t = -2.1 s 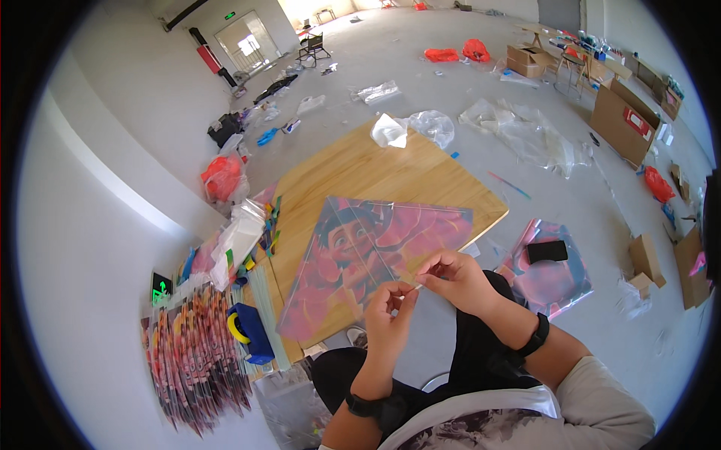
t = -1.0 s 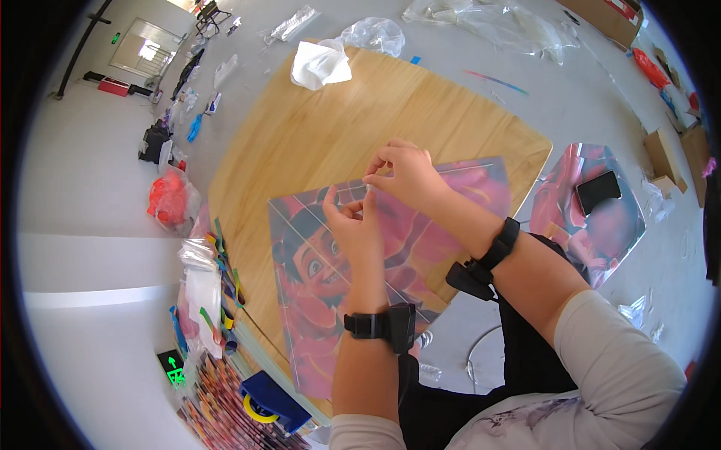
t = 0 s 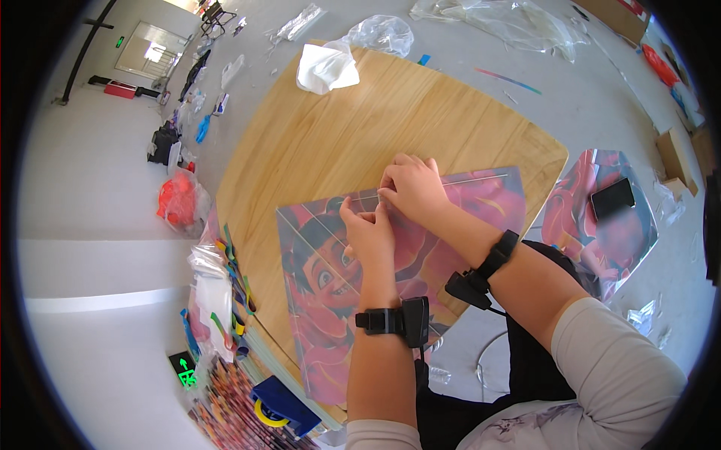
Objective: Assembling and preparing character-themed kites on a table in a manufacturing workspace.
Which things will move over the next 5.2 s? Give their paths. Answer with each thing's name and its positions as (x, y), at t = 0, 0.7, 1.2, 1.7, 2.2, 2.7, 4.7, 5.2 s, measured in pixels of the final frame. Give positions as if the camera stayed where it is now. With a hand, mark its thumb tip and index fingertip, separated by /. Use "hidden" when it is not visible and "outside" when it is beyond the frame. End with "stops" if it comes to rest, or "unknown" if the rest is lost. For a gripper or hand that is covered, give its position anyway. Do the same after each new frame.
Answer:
piece of clear tape: hidden hidden hidden hidden hidden hidden (364, 439) (406, 430)
left hand: (382, 205)/(348, 201) (383, 202)/(347, 197) (387, 225)/(383, 201) (389, 222)/(387, 200) (328, 334)/(322, 309) (293, 420)/(285, 416) (360, 445)/(357, 440) (402, 425)/(398, 419)
right hand: (384, 192)/(390, 190) (383, 191)/(391, 188) (389, 175)/(395, 167) (395, 202)/(388, 193) (426, 182)/(408, 163) (531, 301)/(518, 300) (422, 418)/(404, 398) (414, 447)/(400, 438)

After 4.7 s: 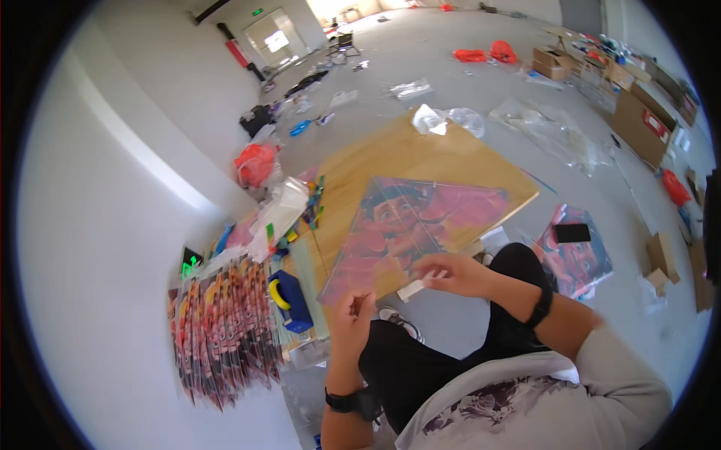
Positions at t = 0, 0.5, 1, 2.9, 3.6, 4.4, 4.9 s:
piece of clear tape: (377, 292) (419, 273) (425, 214) (431, 190) stops
left hand: (371, 297)/(369, 294) (413, 279)/(411, 277) (422, 226)/(417, 228) (427, 195)/(413, 190) (428, 198)/(411, 190) (431, 199)/(413, 188) (429, 202)/(433, 192)
right hand: (426, 284)/(418, 269) (424, 275)/(418, 263) (433, 213)/(430, 203) (434, 185)/(433, 179) (434, 188)/(435, 183) (437, 188)/(441, 184) (445, 174)/(446, 174)

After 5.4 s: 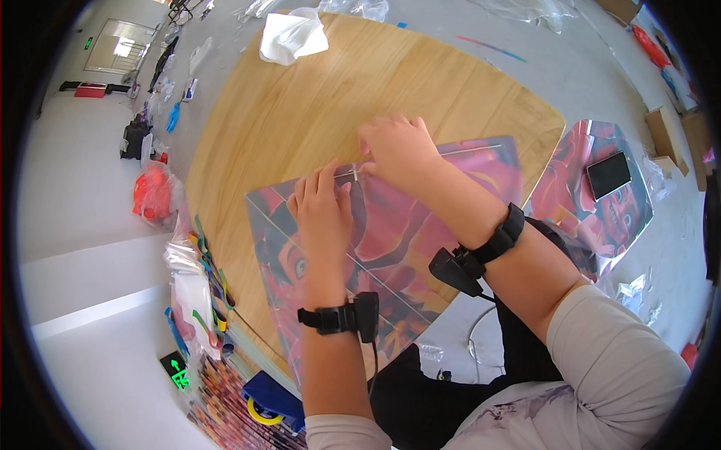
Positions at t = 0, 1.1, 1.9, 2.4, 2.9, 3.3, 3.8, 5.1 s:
left hand: (345, 187)/(337, 166) (340, 172)/(336, 169) stops

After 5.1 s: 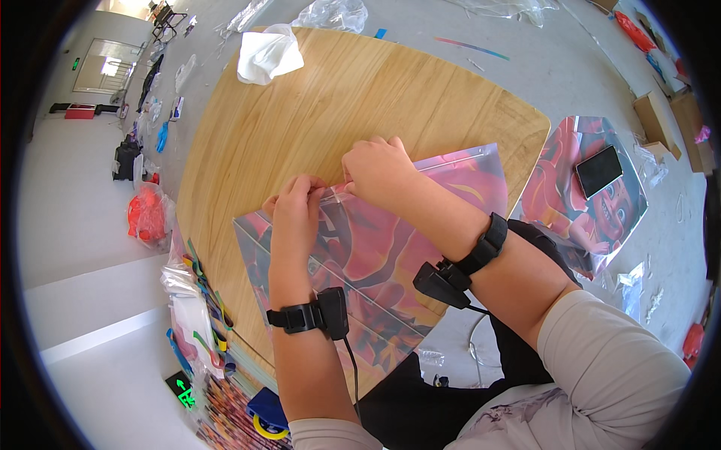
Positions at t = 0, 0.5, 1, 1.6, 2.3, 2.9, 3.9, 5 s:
pink cartoon character kite: (344, 271) (344, 271) (345, 271) (337, 293) (342, 262) (319, 237) hidden (293, 211)
left hand: (318, 189)/(318, 187) (314, 184)/(317, 187) (321, 189)/(319, 183) (394, 339)/(372, 322) (416, 298)/(383, 278) (389, 263)/(350, 243) unknown
right hand: (352, 188)/(359, 180) (353, 188)/(357, 182) (353, 189)/(357, 181) (369, 187)/(373, 172) (532, 317)/(535, 315) (528, 315)/(534, 318) (539, 310)/(547, 314) (533, 304)/(541, 311)

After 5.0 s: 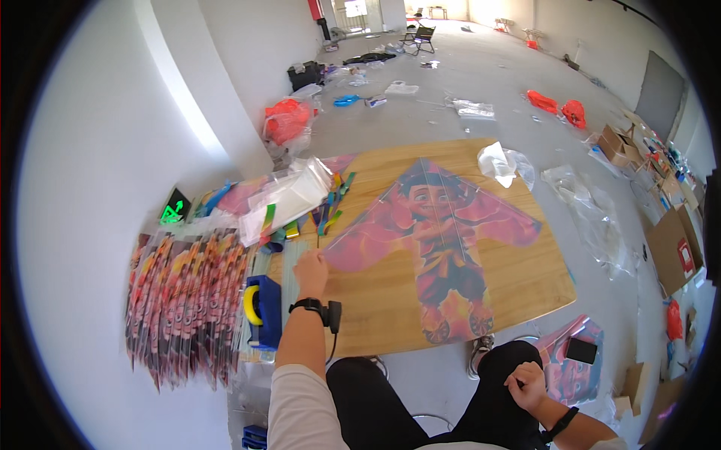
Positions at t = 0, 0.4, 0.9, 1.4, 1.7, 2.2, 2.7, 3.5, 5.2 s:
rainbow ribbon strip: hidden hidden hidden (318, 231) (304, 224) (296, 199) (422, 361) (448, 413) (446, 404)
left hand: (320, 257)/(321, 254) (319, 235)/(319, 228) (321, 235)/(317, 232) (314, 237)/(310, 230) (309, 226)/(302, 214) (307, 201)/(296, 184) (432, 394)/(438, 362) (443, 420)/(421, 371) (431, 392)/(442, 391)

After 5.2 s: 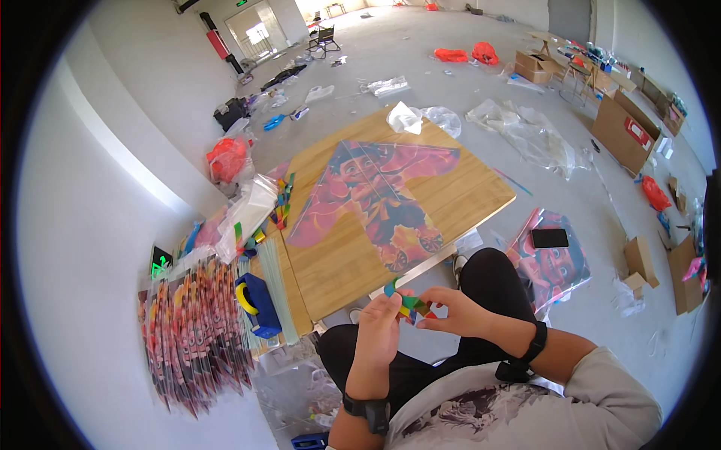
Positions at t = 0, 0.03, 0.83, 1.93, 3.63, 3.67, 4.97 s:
rainbow ribbon strip: (417, 307) (417, 306) (462, 289) (454, 284) hidden hidden (422, 400)
rainbow ribbon strip: (400, 299) (400, 297) (295, 237) (284, 224) stops
left hand: (392, 294)/(404, 293) (393, 294)/(405, 294) (262, 225)/(267, 223) (317, 233)/(320, 227) (193, 414)/(172, 398) stops
right hand: (421, 326)/(419, 308) (419, 325)/(418, 308) (468, 299)/(473, 293) (454, 299)/(456, 294) unknown

